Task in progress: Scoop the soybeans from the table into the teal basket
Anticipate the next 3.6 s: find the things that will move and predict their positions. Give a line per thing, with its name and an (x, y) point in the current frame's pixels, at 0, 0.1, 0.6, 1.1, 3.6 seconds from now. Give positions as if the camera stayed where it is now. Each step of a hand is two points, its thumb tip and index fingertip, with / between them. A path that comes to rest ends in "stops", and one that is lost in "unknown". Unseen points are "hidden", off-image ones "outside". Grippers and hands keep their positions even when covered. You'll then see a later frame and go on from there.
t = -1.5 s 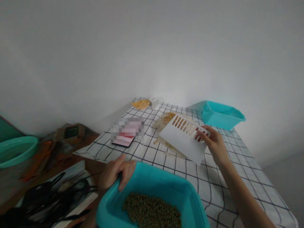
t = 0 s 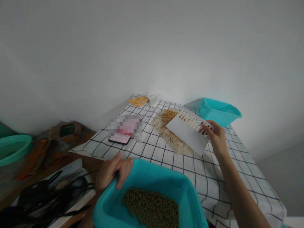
white slotted plastic scraper: (190, 130) (191, 130) (188, 132) (187, 133) (167, 147)
right hand: (202, 125)/(201, 125) (203, 124)/(202, 125) (200, 126)/(199, 126) (198, 127)/(198, 128) (177, 138)/(178, 140)

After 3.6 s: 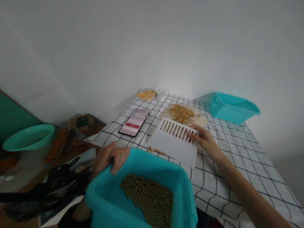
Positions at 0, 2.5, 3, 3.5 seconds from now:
white slotted plastic scraper: (174, 141) (168, 141) (178, 136) (174, 145)
right hand: (186, 133)/(186, 135) (178, 132)/(181, 136) (189, 128)/(188, 130) (186, 134)/(185, 138)

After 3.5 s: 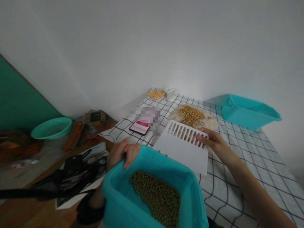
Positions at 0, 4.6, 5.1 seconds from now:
white slotted plastic scraper: (183, 146) (198, 142) (209, 128)
teal basket with soybeans: (154, 189) (160, 193) (162, 191)
left hand: (133, 138)/(138, 150) (138, 140)/(130, 170) (141, 143)/(132, 176)
right hand: (197, 136)/(195, 139) (213, 136)/(211, 138) (225, 123)/(223, 124)

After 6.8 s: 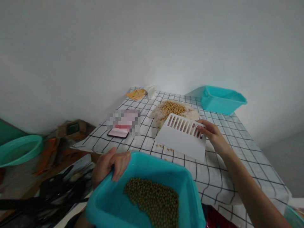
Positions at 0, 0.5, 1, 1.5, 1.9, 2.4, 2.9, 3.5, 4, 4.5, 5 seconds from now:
white slotted plastic scraper: (182, 136) (179, 140) (177, 146) (184, 128) (196, 121) (204, 119) (212, 106) (195, 107) (193, 108) stops
teal basket with soybeans: (146, 193) (147, 194) (147, 195) (146, 194) (146, 190) (148, 181) (148, 179) (148, 180) (149, 180) (150, 182) (150, 183)
right hand: (197, 126)/(195, 129) (192, 130)/(191, 134) (188, 136)/(187, 139) (202, 124)/(198, 124) (212, 119)/(210, 119) (221, 118)/(218, 118) (231, 104)/(227, 104) (208, 106)/(205, 105) (206, 106)/(203, 106) stops

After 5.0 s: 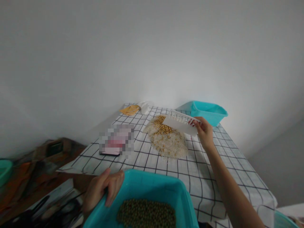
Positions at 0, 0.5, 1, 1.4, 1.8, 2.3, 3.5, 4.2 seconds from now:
white slotted plastic scraper: (181, 123) (177, 125) (171, 124) (168, 132) (168, 135) (170, 136) (175, 143) (169, 145)
right hand: (193, 121)/(191, 121) (189, 124)/(186, 125) (184, 125)/(181, 125) (179, 130)/(175, 131) (181, 131)/(177, 133) (184, 131)/(181, 132) (190, 136)/(188, 135) (182, 137)/(179, 136)

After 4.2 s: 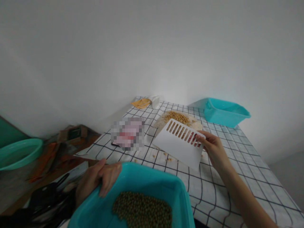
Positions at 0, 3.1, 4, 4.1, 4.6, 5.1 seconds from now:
white slotted plastic scraper: (181, 142) (200, 130) (191, 135) (190, 137) (189, 138) (184, 143)
teal basket with soybeans: hidden (154, 197) (147, 206) (148, 206) (149, 209) (162, 214)
right hand: (195, 136)/(192, 134) (216, 126)/(213, 126) (206, 130)/(203, 130) (205, 131)/(202, 131) (204, 132)/(201, 131) (200, 135)/(197, 138)

